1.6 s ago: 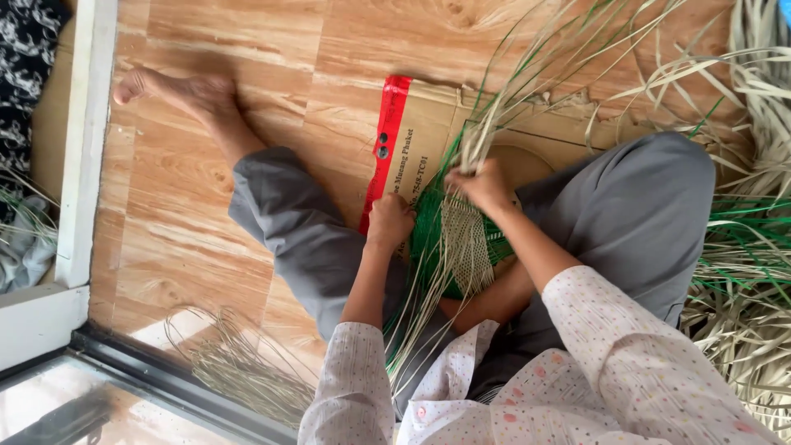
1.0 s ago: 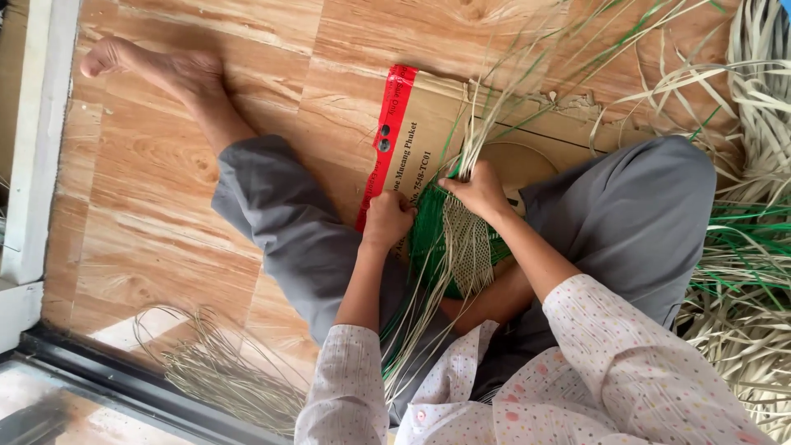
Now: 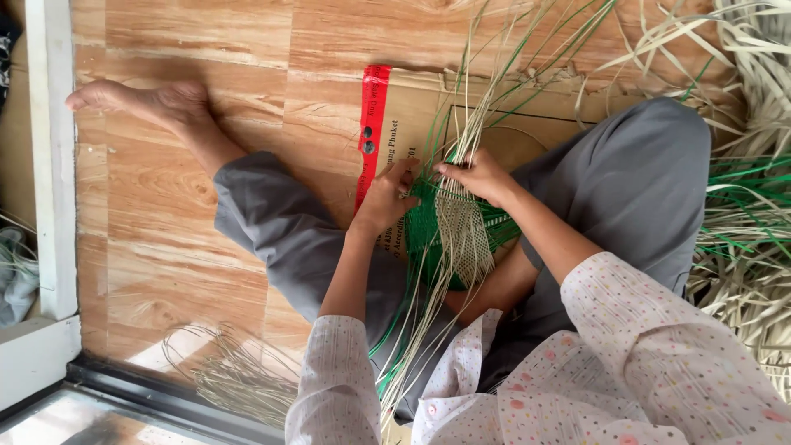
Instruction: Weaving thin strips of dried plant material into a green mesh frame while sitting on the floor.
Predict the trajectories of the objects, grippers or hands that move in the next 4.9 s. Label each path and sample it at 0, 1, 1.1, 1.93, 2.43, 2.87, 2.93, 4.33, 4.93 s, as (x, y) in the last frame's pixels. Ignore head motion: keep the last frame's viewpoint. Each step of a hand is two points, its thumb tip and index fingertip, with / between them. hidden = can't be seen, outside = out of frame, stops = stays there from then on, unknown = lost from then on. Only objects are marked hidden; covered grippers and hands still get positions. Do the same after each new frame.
green and beige woven piece with loose strands: (452, 227) (456, 221) (456, 221) (460, 225) (466, 220) (456, 226) (455, 220) (465, 216) (466, 216)
left hand: (414, 201)/(416, 165) (380, 107)/(363, 85) (367, 131)/(360, 121) (421, 199)/(446, 189) (406, 346)/(406, 340) unknown
right hand: (442, 169)/(448, 168) (659, 171)/(688, 166) (662, 220)/(667, 218) (494, 218)/(480, 184) (454, 237)/(447, 225) (450, 340)/(415, 314) (465, 363)/(429, 338) (442, 138)/(445, 143) (421, 233)/(420, 238)

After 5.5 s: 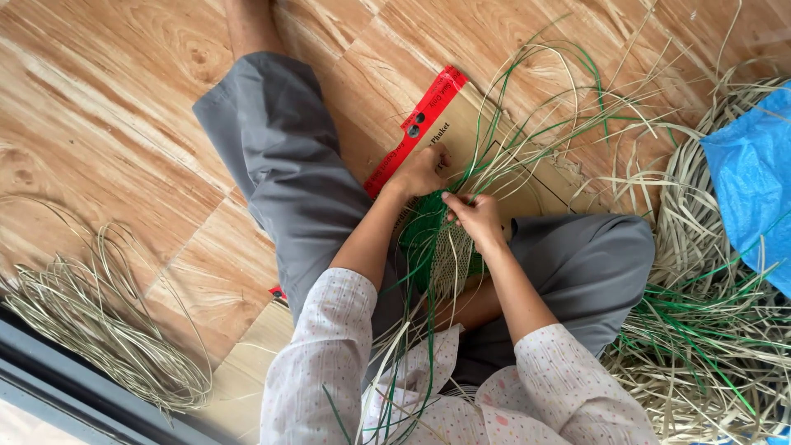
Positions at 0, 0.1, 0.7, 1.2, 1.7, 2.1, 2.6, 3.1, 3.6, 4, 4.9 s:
right hand: (446, 197)/(447, 200) (445, 197)/(446, 201) (452, 184)/(457, 182) (451, 184)/(459, 182) (449, 190)/(455, 183) (452, 187)/(454, 182) (459, 189)/(459, 184) (465, 182)/(480, 180) (453, 182)/(457, 182) (469, 171)/(472, 170) (446, 201)/(448, 199)

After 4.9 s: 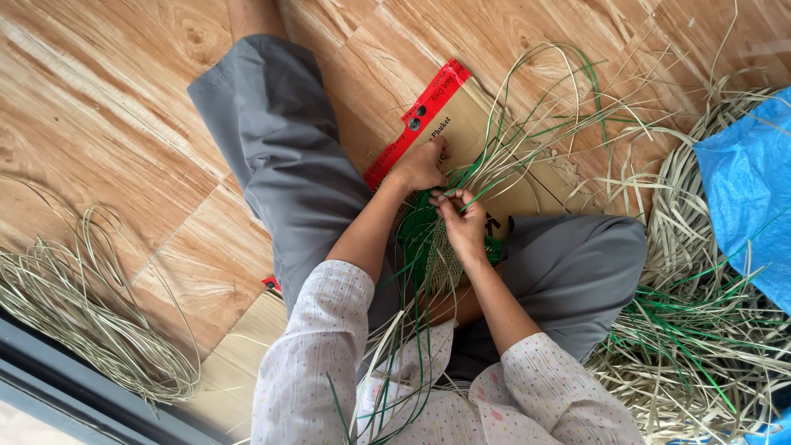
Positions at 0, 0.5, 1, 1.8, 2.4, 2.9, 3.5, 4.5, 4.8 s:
right hand: (441, 197)/(442, 195) (454, 194)/(453, 192) (445, 200)/(444, 198) (434, 206)/(433, 205) (444, 197)/(444, 196) (443, 195)/(442, 202) (486, 150)/(485, 152) (444, 194)/(447, 191) (434, 204)/(435, 199)

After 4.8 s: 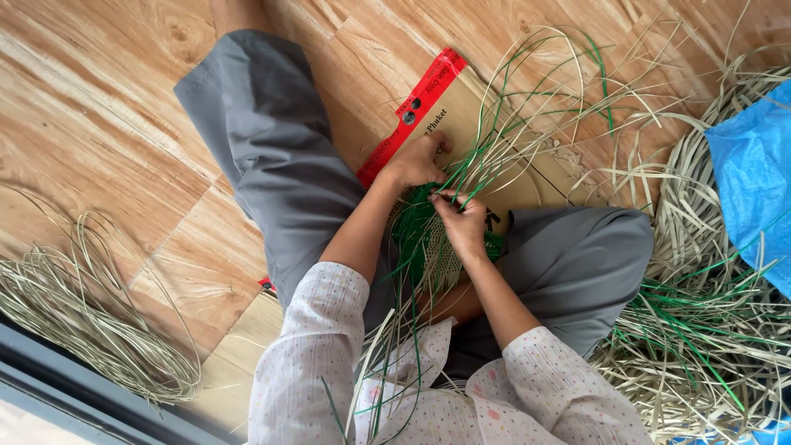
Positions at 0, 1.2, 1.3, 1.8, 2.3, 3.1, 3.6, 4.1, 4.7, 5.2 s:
right hand: (432, 199)/(433, 193) (439, 198)/(434, 199) (442, 191)/(440, 197) (462, 166)/(461, 160) (450, 179)/(457, 174) (442, 193)/(444, 195) (438, 199)/(438, 197) (457, 195)/(459, 192) (439, 196)/(442, 203) (463, 174)/(469, 177)

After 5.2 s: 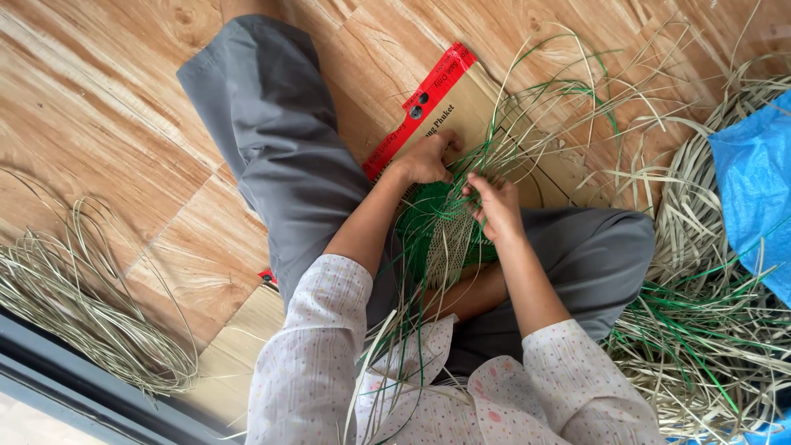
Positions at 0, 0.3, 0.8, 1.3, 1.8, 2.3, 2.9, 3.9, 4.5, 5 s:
right hand: (468, 173)/(473, 176) (475, 167)/(475, 169) (458, 176)/(463, 173) (449, 197)/(453, 195) (478, 175)/(477, 176) (444, 201)/(445, 208) (462, 178)/(466, 173) (435, 204)/(437, 205) (455, 211)/(452, 204) (448, 207)/(449, 204)

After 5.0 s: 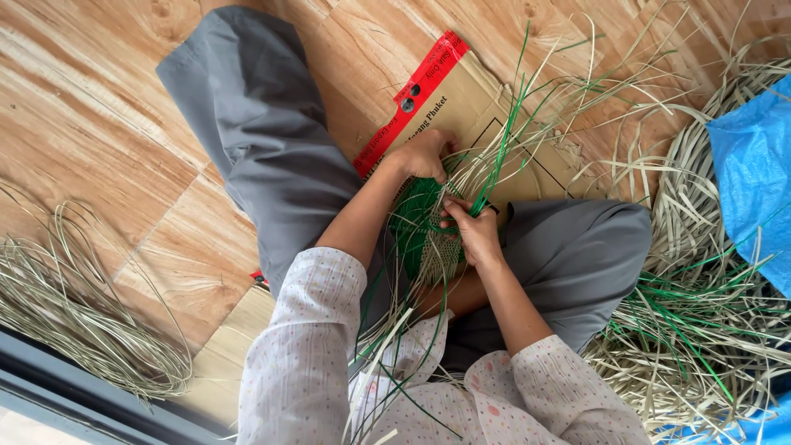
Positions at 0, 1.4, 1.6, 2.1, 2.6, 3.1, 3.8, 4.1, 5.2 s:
right hand: (446, 201)/(447, 198) (457, 182)/(461, 184) (450, 181)/(454, 184) (446, 181)/(450, 184) (470, 171)/(466, 166) (456, 171)/(461, 163) (450, 188)/(455, 185) (447, 191)/(452, 187) (442, 198)/(444, 209)

